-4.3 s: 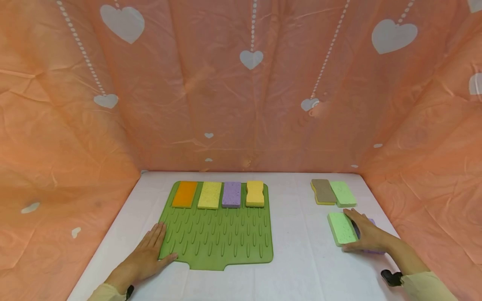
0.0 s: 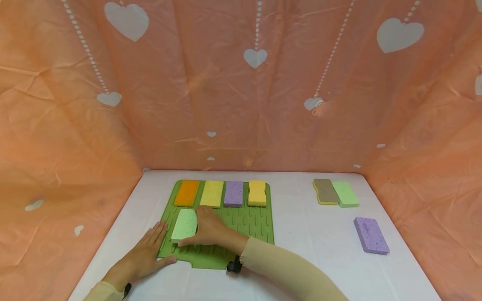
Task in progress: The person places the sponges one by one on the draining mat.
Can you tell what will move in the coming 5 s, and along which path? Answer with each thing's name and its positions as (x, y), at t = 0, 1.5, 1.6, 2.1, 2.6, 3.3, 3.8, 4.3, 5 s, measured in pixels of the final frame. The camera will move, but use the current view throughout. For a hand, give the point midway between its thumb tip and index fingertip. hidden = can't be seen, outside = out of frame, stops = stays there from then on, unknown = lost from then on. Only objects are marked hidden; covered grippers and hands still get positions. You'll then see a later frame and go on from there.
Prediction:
right hand: (184, 226) (181, 227) (182, 226) (203, 221) (229, 217) (276, 209) (302, 199) (317, 192) (322, 192)

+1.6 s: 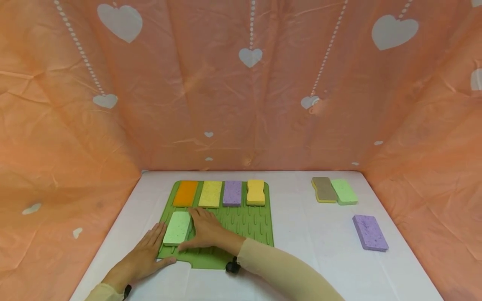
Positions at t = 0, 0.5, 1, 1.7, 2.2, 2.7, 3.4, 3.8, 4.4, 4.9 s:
yellow sponge with brown scouring top: (324, 190) (324, 190) (324, 190) (324, 190) (324, 190) (324, 190) (323, 190) (323, 190) (321, 191) (310, 191)
right hand: (181, 227) (201, 222) (227, 217) (274, 208) (301, 197) (316, 191) (321, 190) (321, 190) (320, 192) (310, 191)

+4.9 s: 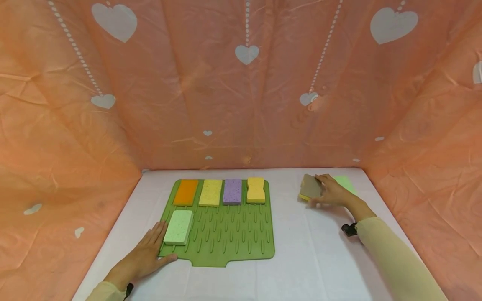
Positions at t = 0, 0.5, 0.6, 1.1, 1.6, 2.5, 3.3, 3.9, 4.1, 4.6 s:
yellow sponge with brown scouring top: (310, 188) (300, 188) (296, 189) (280, 194) (260, 202) (216, 222) (204, 228) stops
right hand: (310, 189) (300, 189) (296, 190) (279, 195) (258, 202) (214, 222) (201, 229) (204, 227) (211, 222) (237, 212)

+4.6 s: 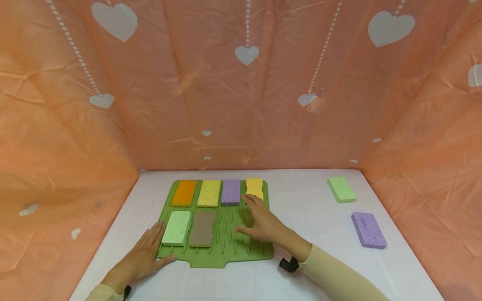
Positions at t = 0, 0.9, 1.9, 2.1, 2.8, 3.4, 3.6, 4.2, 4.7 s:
light green sponge: (342, 190) (342, 190) (342, 190) (342, 190) (339, 190) (337, 194) (336, 193) (326, 188) (315, 189)
right hand: (236, 212) (298, 193) (336, 185) (338, 189) (338, 192) (337, 196) (335, 195) (324, 189) (312, 190)

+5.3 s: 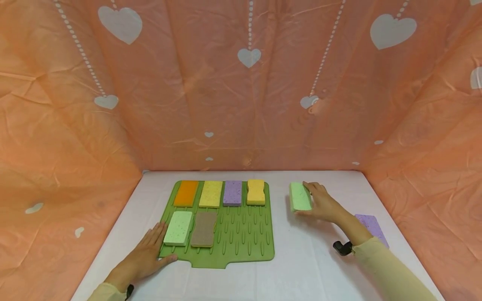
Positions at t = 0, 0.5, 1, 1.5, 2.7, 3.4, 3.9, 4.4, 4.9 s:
light green sponge: (300, 197) (282, 206) (263, 216) (242, 223) (229, 228) stops
right hand: (298, 198) (280, 207) (260, 216) (238, 223) (224, 228) (244, 220) (276, 214) (305, 217) (331, 219)

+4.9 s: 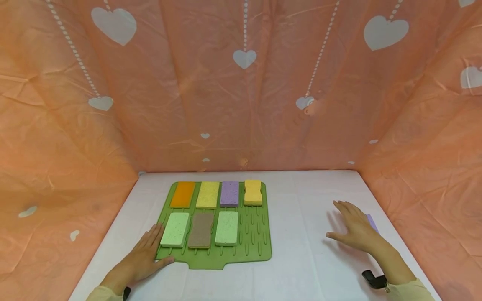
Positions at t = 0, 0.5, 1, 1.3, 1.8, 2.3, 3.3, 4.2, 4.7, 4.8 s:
purple sponge: (372, 223) (372, 223) (372, 223) (363, 229) (365, 233) (356, 227) (328, 215) (301, 214) (284, 216) (281, 217)
right hand: (327, 219) (349, 225) (353, 226) (354, 228) (359, 230) (351, 225) (324, 216) (297, 213) (281, 215) (278, 216)

